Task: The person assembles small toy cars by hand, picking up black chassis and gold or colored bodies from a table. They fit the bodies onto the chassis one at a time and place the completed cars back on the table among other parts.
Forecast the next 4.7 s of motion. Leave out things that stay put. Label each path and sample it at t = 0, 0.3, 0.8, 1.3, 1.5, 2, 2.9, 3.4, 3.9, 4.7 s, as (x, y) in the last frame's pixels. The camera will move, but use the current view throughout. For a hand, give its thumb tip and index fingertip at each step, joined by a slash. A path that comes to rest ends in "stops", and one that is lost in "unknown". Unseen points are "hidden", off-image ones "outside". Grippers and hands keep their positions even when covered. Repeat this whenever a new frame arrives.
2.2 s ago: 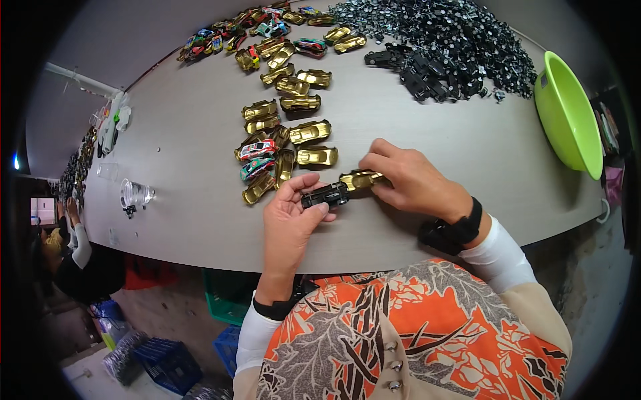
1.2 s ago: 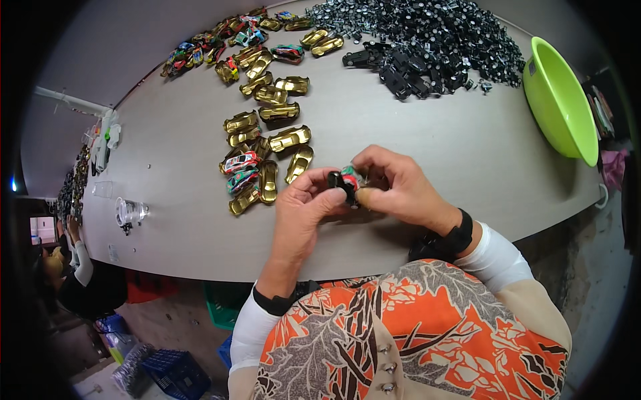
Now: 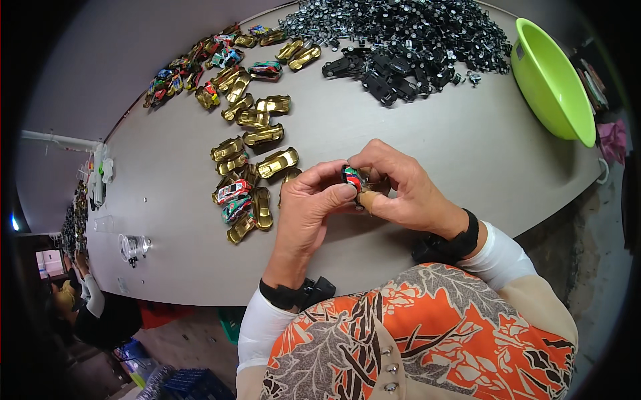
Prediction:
black toy car chassis: (348, 181) (348, 174) (354, 181) (355, 186) (350, 188) (349, 194) (356, 207) (362, 206) (368, 201) (349, 190)
green and red car body: (354, 179) (354, 173) (360, 181) (362, 182) (360, 181) (354, 182) hidden hidden (357, 201) (353, 179)
left hand: (349, 187)/(349, 162) (351, 183)/(355, 162) (355, 191)/(363, 164) (365, 204)/(362, 162) (364, 207)/(360, 167) (369, 204)/(364, 190) (351, 186)/(374, 185) (352, 191)/(371, 175) (369, 209)/(363, 177) (357, 186)/(350, 173)
right hand: (365, 194)/(350, 171) (361, 191)/(355, 171) (367, 188)/(364, 178) (366, 184)/(368, 171) (366, 184)/(367, 172) (379, 193)/(380, 189) (378, 185)/(380, 185) (379, 178)/(379, 177) (382, 175)/(378, 175) (366, 202)/(367, 179)

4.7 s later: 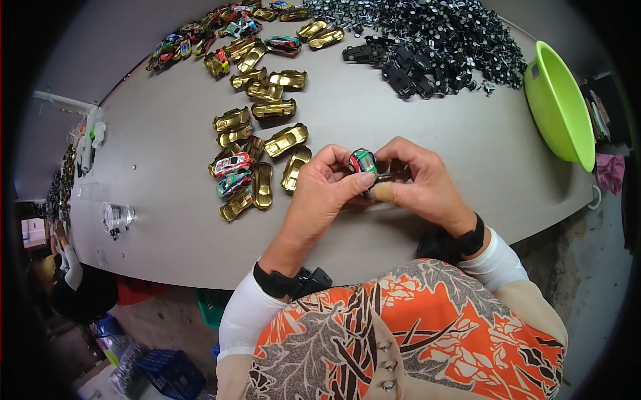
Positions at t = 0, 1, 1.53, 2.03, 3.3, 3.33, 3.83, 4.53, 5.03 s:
black toy car chassis: (359, 176) (357, 166) (372, 174) (358, 168) (361, 170) (361, 170) (366, 172) (361, 183) (363, 193)
green and red car body: (365, 166) (364, 188) (376, 166) (389, 158) (369, 168) (368, 168) (371, 169) (369, 176) hidden
small metal tool: (387, 176) (388, 171) (390, 169) (405, 164) (386, 181) (386, 181) (382, 171) (392, 179) (380, 192)
left hand: (368, 173)/(361, 160) (358, 170)/(366, 158) (375, 191)/(368, 159) (355, 169)/(354, 149) (369, 186)/(364, 156) (369, 186)/(364, 156) (370, 186)/(376, 160) (373, 189)/(373, 178) (374, 201)/(374, 195)
right hand: (375, 191)/(378, 167) (392, 186)/(379, 172) (382, 175)/(381, 169) (389, 177)/(391, 148) (378, 187)/(371, 158) (377, 188)/(371, 159) (377, 182)/(376, 164) (398, 181)/(391, 180) (386, 192)/(381, 187)

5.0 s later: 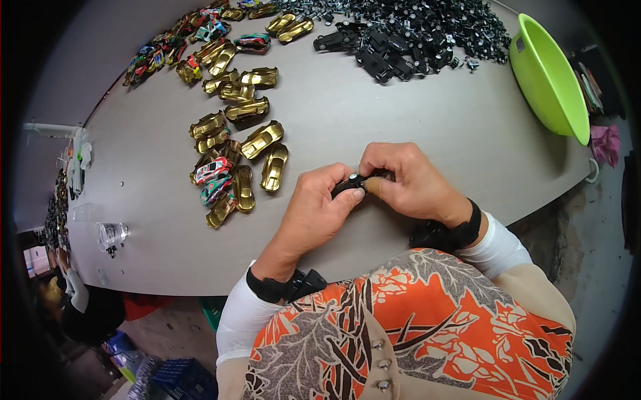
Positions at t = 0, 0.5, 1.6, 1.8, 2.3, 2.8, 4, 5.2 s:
black toy car chassis: (348, 185) (343, 175) (347, 190) (345, 189) (238, 314) hidden hidden hidden
black toy car chassis: hidden hidden hidden hidden (377, 65) (333, 98) (261, 198) (337, 152)
green car body with gold interior: (274, 167) (274, 167) (274, 167) (274, 167) (274, 167) (274, 167) (297, 170) (346, 146)
small metal tool: (365, 183) (372, 166) (365, 188) (375, 156) (395, 85) (385, 77) (296, 137) hidden
left hand: (359, 192)/(360, 186) (348, 178)/(348, 152) (362, 200)/(366, 191) (355, 201)/(353, 193) (252, 317)/(246, 298) (294, 233)/(291, 211) (272, 211)/(258, 185) (336, 151)/(338, 126)
right hand: (371, 182)/(366, 178) (379, 166)/(368, 158) (371, 188)/(365, 182) (364, 192)/(361, 186) (395, 89)/(392, 86) (387, 79)/(388, 77) (301, 146)/(291, 139) (357, 158)/(352, 140)

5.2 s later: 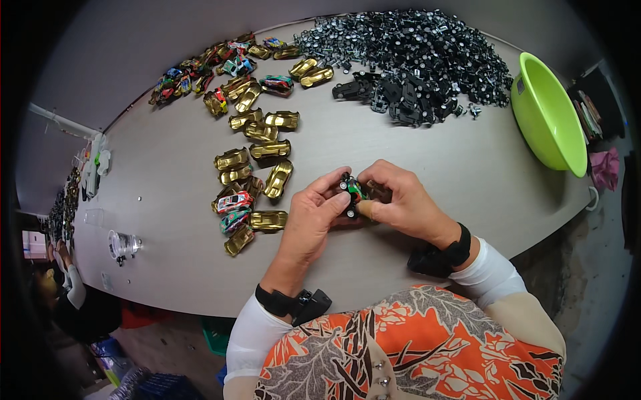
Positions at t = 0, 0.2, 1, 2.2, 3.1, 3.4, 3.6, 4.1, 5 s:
black toy car chassis: (348, 195) (347, 195) (347, 191) (353, 213) (352, 217) (350, 212) (341, 199) (361, 214) (327, 270)
green car body with gold interior: (357, 191) (368, 186) (374, 180) (362, 207) (349, 213) (349, 208) (353, 208) (364, 206) (329, 265)
small metal tool: hidden hidden hidden (380, 196) (372, 216) (369, 212) (368, 209) (387, 206) (394, 142)
left hand: (348, 195)/(350, 172) (345, 194)/(346, 169) (342, 195)/(342, 165) (360, 211)/(361, 187) (365, 223)/(364, 214) (362, 216)/(363, 206) (348, 200)/(345, 177) (364, 217)/(369, 205) (332, 277)/(333, 269)
right hand: (366, 202)/(362, 185) (367, 201)/(365, 181) (373, 197)/(371, 169) (367, 209)/(366, 193) (375, 217)/(374, 215) (373, 211)/(367, 205) (375, 212)/(369, 208) (394, 210)/(388, 207) (347, 267)/(343, 261)

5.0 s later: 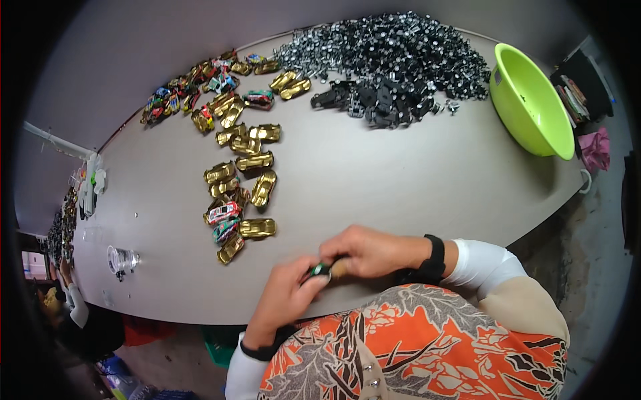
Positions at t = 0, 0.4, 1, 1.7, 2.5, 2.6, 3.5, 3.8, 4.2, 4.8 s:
black toy car chassis: (317, 273) (249, 351) hidden hidden hidden hidden hidden hidden hidden hidden
green car body with gold interior: (319, 268) (249, 347) hidden hidden hidden hidden hidden hidden hidden hidden
black toy car chassis: hidden (374, 113) (384, 178) (356, 202) (358, 207) (355, 207) (357, 205) (349, 206) (338, 211) (318, 204)
yellow car body with gold interior: (257, 228) (257, 228) (269, 223) (327, 192) (331, 193) (328, 198) (361, 176) (351, 194) (352, 186) (346, 204)
small metal tool: (373, 145) (374, 126) (406, 144) (388, 160) (365, 182) (368, 174) hidden hidden (364, 178) (356, 187)
left hand: (322, 280)/(323, 272) (250, 354)/(244, 343) (257, 235)/(267, 221) (349, 202)/(345, 185) (338, 196)/(349, 180) (328, 188)/(345, 175) (350, 208)/(350, 176) (345, 197)/(350, 176) (344, 204)/(343, 181) (340, 206)/(334, 186)
right hand: (336, 269)/(332, 264) (381, 126)/(375, 123) (400, 151)/(401, 148) (366, 203)/(363, 194) (362, 189)/(363, 182) (365, 183)/(367, 175) (377, 175)/(366, 155) (365, 190)/(361, 173) (360, 191)/(363, 176) (351, 198)/(346, 178)

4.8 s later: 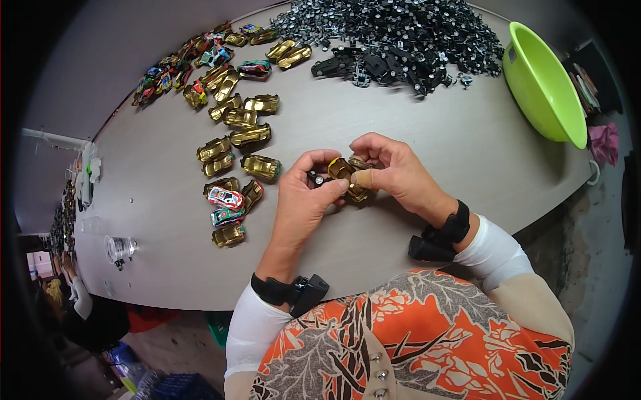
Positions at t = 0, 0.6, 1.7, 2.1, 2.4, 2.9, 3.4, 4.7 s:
black toy car chassis: (319, 181) (324, 185) (338, 167) (337, 166) (340, 170) (348, 180) (351, 184) (336, 182)
yellow car body with gold interior: (350, 180) (340, 184) (375, 143) (363, 151) (352, 156) (347, 168) (351, 169) hidden
small metal tool: (361, 162) hidden hidden (379, 147) (368, 154) (367, 174) hidden (362, 185)
left hand: (344, 183)/(337, 161) (338, 190)/(339, 170) (330, 170)/(330, 143) (333, 171)/(330, 143) (340, 178)/(333, 146) (346, 184)/(340, 148) (347, 185)/(349, 155) (344, 185)/(341, 167)
right hand: (356, 174)/(350, 152) (353, 198)/(350, 182) (378, 154)/(378, 131) (369, 165)/(373, 142) (365, 176)/(367, 155) (362, 184)/(349, 159) (363, 184)/(354, 160) (368, 188)/(364, 182)

